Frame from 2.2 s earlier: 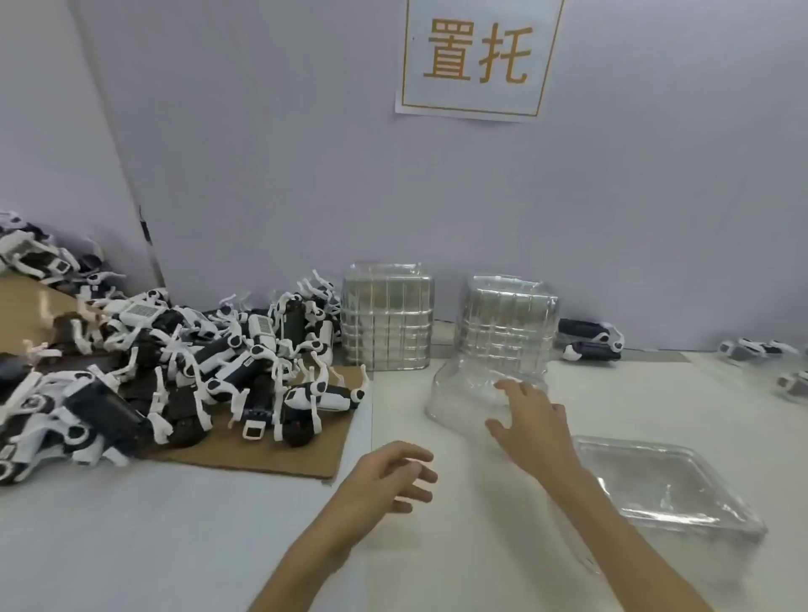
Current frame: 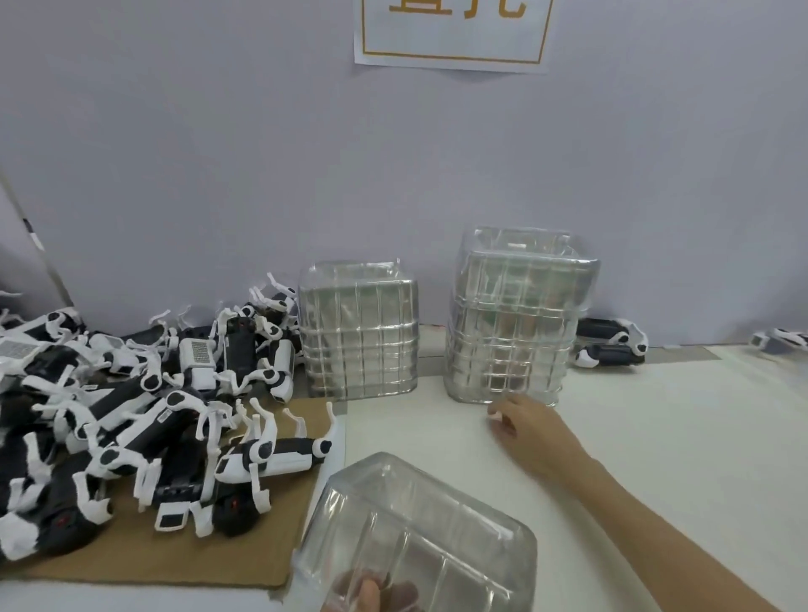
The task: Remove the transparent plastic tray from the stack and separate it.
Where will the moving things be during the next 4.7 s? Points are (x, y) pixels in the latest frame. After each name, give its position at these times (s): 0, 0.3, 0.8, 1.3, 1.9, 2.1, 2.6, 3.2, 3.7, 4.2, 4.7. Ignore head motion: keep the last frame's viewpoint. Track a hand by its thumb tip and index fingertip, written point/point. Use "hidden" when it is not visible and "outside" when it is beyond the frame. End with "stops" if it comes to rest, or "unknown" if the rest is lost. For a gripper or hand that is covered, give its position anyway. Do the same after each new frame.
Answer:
short stack of clear plastic trays: (360, 331) (360, 331) (360, 331) hidden hidden hidden (405, 308) stops
tall stack of clear plastic trays: (514, 331) (514, 323) (515, 312) (516, 301) stops
clear plastic tray: hidden hidden hidden hidden hidden hidden hidden (411, 464) (446, 464) (437, 471) (427, 465)

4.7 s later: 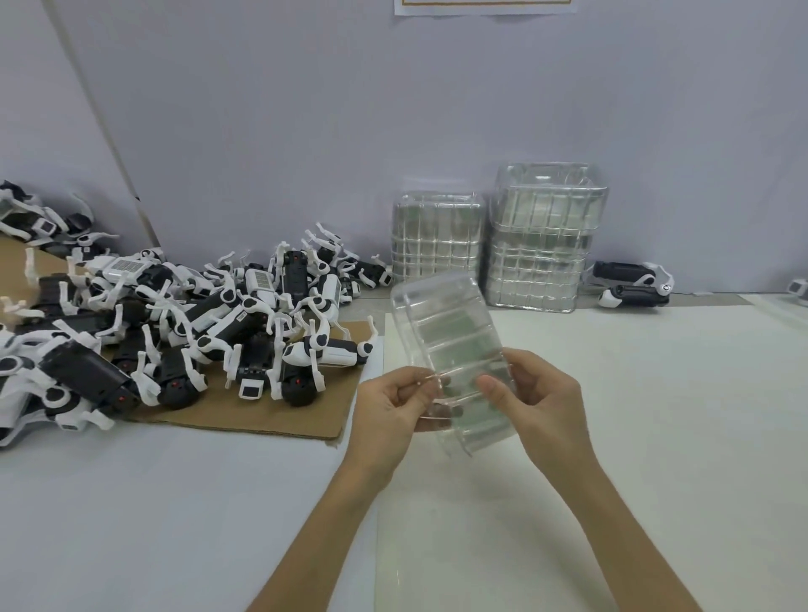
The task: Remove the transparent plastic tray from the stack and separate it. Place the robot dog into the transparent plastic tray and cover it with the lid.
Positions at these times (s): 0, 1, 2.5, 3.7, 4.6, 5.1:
clear plastic tray: (452, 363) (407, 352) (403, 354) (458, 452) (487, 447) (487, 447)
few nested clear trays: hidden (557, 341) (566, 317) stops
black and white robot dog: (328, 352) (328, 352) (328, 352) (330, 352) (416, 301) (517, 366)
black and white robot dog: (298, 382) (298, 382) (298, 382) (298, 382) (298, 382) (378, 436)
left hand: (433, 385)/(443, 382) (397, 374)/(398, 374) (356, 356)/(370, 363) (329, 358)/(305, 315) (387, 273)/(390, 300) (403, 479)/(412, 432)
right hand: (478, 377)/(478, 356) (530, 409)/(516, 382) (561, 396)/(540, 360) (502, 399)/(495, 398) (501, 363)/(516, 298) (536, 347)/(526, 349)

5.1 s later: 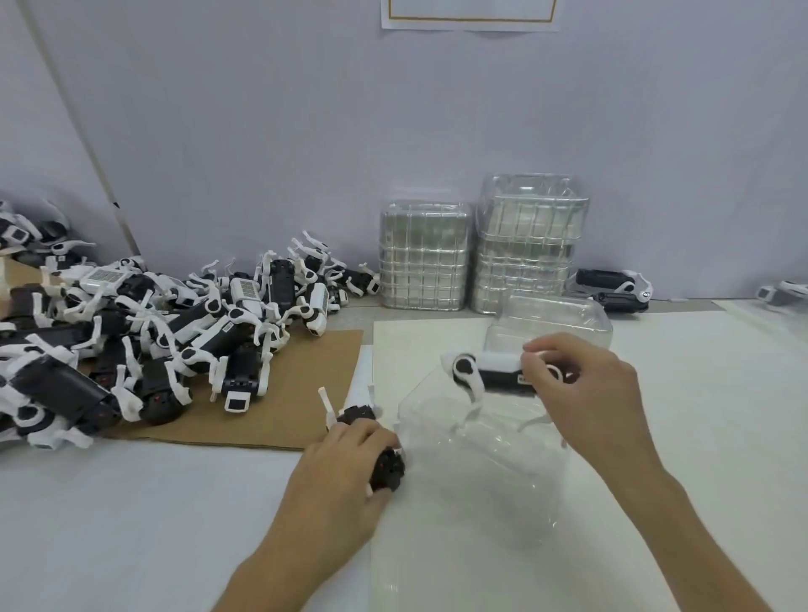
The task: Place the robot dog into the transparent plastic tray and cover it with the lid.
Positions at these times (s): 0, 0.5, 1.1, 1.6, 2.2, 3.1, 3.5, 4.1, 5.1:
clear plastic tray: (482, 457) (482, 457) (496, 461) (503, 464) (475, 452) (596, 448) (682, 420) outside hidden
clear plastic tray: (545, 372) (545, 372) (545, 372) (536, 371) (432, 347) (439, 346) (439, 346) (434, 346) (396, 379)
black and white robot dog: (508, 375) (490, 403) (491, 432) (496, 448) (470, 421) (588, 420) (660, 395) outside hidden
black and white robot dog: (370, 448) (345, 413) (345, 413) (345, 413) (345, 413) (345, 413) (360, 412) (328, 380) (295, 398)
left hand: (396, 491)/(405, 443) (436, 446)/(432, 375) (443, 462)/(443, 403) (460, 492)/(461, 477) (468, 480)/(463, 429) (400, 422)/(418, 416) (372, 416)/(368, 410) (351, 397)/(349, 406) (399, 419)/(413, 411)
right hand: (525, 356)/(517, 358) (485, 403)/(493, 389) (490, 426)/(488, 414) (530, 376)/(519, 371) (441, 339)/(430, 311) (482, 402)/(477, 362) (556, 403)/(567, 376) (454, 360)/(447, 323) (418, 413)/(417, 392)

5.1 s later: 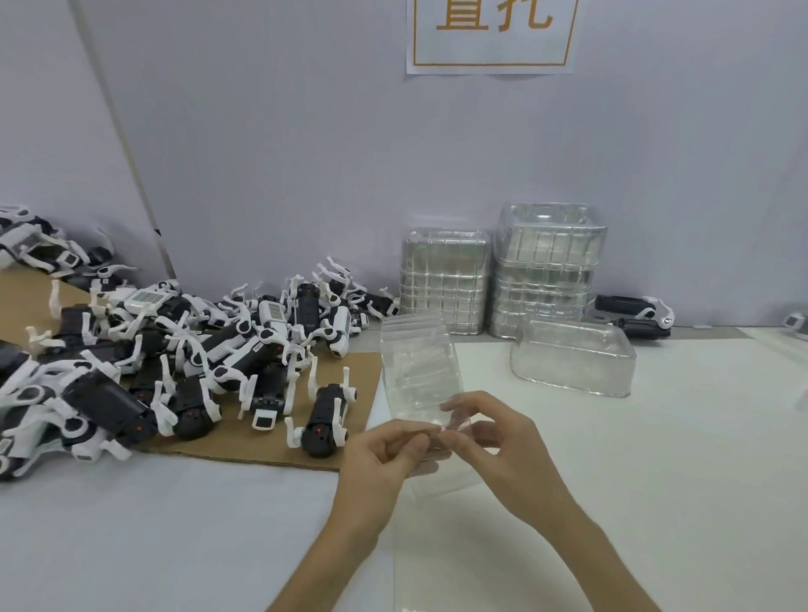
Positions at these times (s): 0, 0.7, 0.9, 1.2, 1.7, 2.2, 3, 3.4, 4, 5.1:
clear plastic tray: (424, 397) (416, 389) (414, 389) (413, 391) (412, 382) (409, 376) (344, 374) (366, 383) (508, 465) (472, 484)
clear plastic tray: hidden hidden hidden hidden hidden hidden (490, 403) (463, 376) stops
black and white robot dog: (323, 419) (323, 419) (323, 419) (323, 419) (323, 419) (323, 419) (323, 419) (326, 417) (330, 415) (496, 371)
left hand: (423, 439)/(437, 431) (431, 429)/(446, 419) (431, 427)/(454, 410) (430, 433)/(439, 420) (424, 419)/(440, 412) (413, 421)/(422, 413) (321, 418)/(329, 415) (325, 425)/(328, 425) (348, 422)/(336, 396) (424, 425)/(424, 418)
right hand: (442, 433)/(442, 412) (442, 431)/(433, 393) (438, 435)/(429, 402) (437, 439)/(429, 407) (436, 428)/(431, 396) (426, 427)/(428, 413) (529, 429)/(491, 390) (501, 424)/(474, 413) (534, 404)/(514, 398) (497, 392)/(490, 364)

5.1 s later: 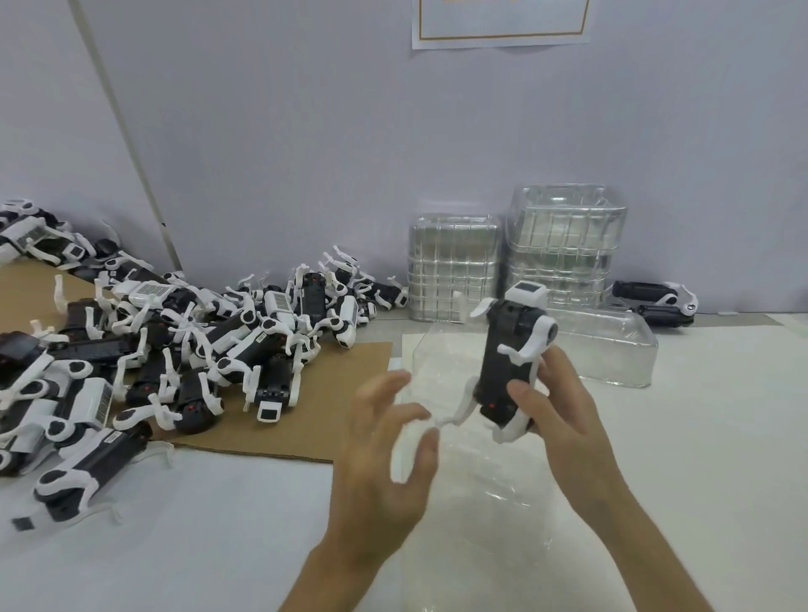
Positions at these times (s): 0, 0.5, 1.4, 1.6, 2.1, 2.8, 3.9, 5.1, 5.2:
clear plastic tray: (480, 486) (480, 486) (480, 486) (480, 486) (491, 477) (478, 479) (638, 460) (807, 398) (807, 398)
clear plastic tray: (457, 363) (457, 363) (457, 363) (457, 363) (457, 363) (457, 363) (457, 363) (430, 364) (416, 373)
black and white robot dog: (510, 361) (477, 404) (484, 426) (484, 429) (486, 440) (479, 442) (620, 431) outside outside
left hand: (433, 418)/(432, 411) (422, 424)/(430, 394) (425, 434)/(457, 429) (420, 434)/(457, 425) (422, 440)/(460, 443) (407, 418)/(404, 397) (392, 415)/(420, 410) (428, 418)/(427, 404) (419, 411)/(428, 403)
right hand: (510, 383)/(503, 353) (487, 412)/(484, 389) (492, 416)/(491, 405) (494, 405)/(477, 396) (504, 416)/(523, 390) (511, 415)/(541, 377) (472, 446)/(497, 400) (470, 399)/(474, 391) (453, 421)/(456, 411)

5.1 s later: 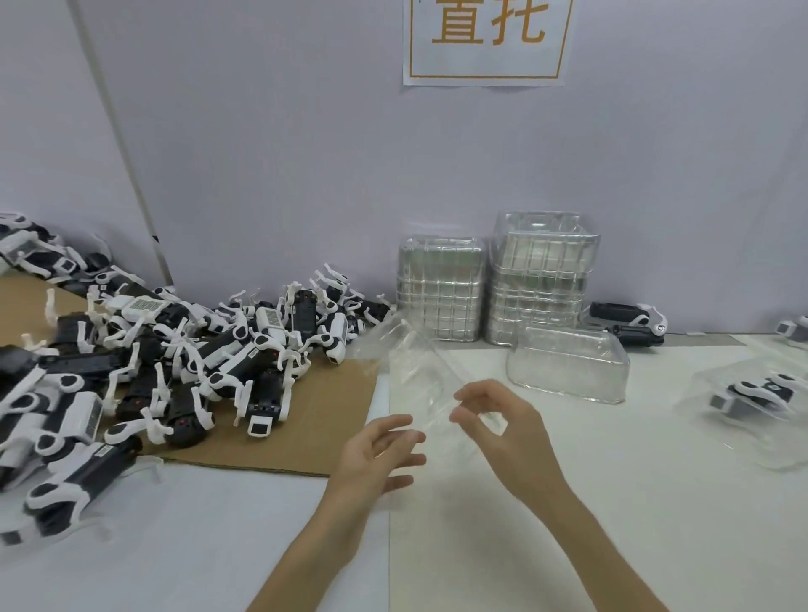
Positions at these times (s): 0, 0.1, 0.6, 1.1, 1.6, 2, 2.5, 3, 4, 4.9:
clear plastic tray: (417, 379) (404, 387) (402, 390) (431, 386) (423, 387) (426, 387) (441, 389) (451, 418) (451, 470) (451, 470)
black and white robot dog: (82, 486) (82, 486) (82, 486) (82, 486) (82, 486) (185, 514) (280, 506) (289, 501) (471, 357) (449, 427)
bunch of black and white robot dogs: (211, 385) (211, 385) (211, 385) (211, 385) (178, 388) (279, 397) (298, 391) stops
left hand: (414, 430)/(414, 417) (405, 424)/(415, 417) (402, 420)/(395, 433) (257, 381)/(215, 359) (173, 399)/(156, 377) (283, 447)/(280, 421) (266, 407)/(277, 411) (337, 562)/(329, 490) (396, 359)/(410, 376) (382, 439)/(410, 404)
right hand: (454, 413)/(457, 405) (437, 434)/(441, 424) (427, 443)/(427, 424) (465, 435)/(454, 404) (460, 433)/(449, 406) (453, 429)/(447, 404) (474, 431)/(468, 413) (524, 433)/(490, 440) (499, 401)/(514, 361) (478, 398)/(475, 415)

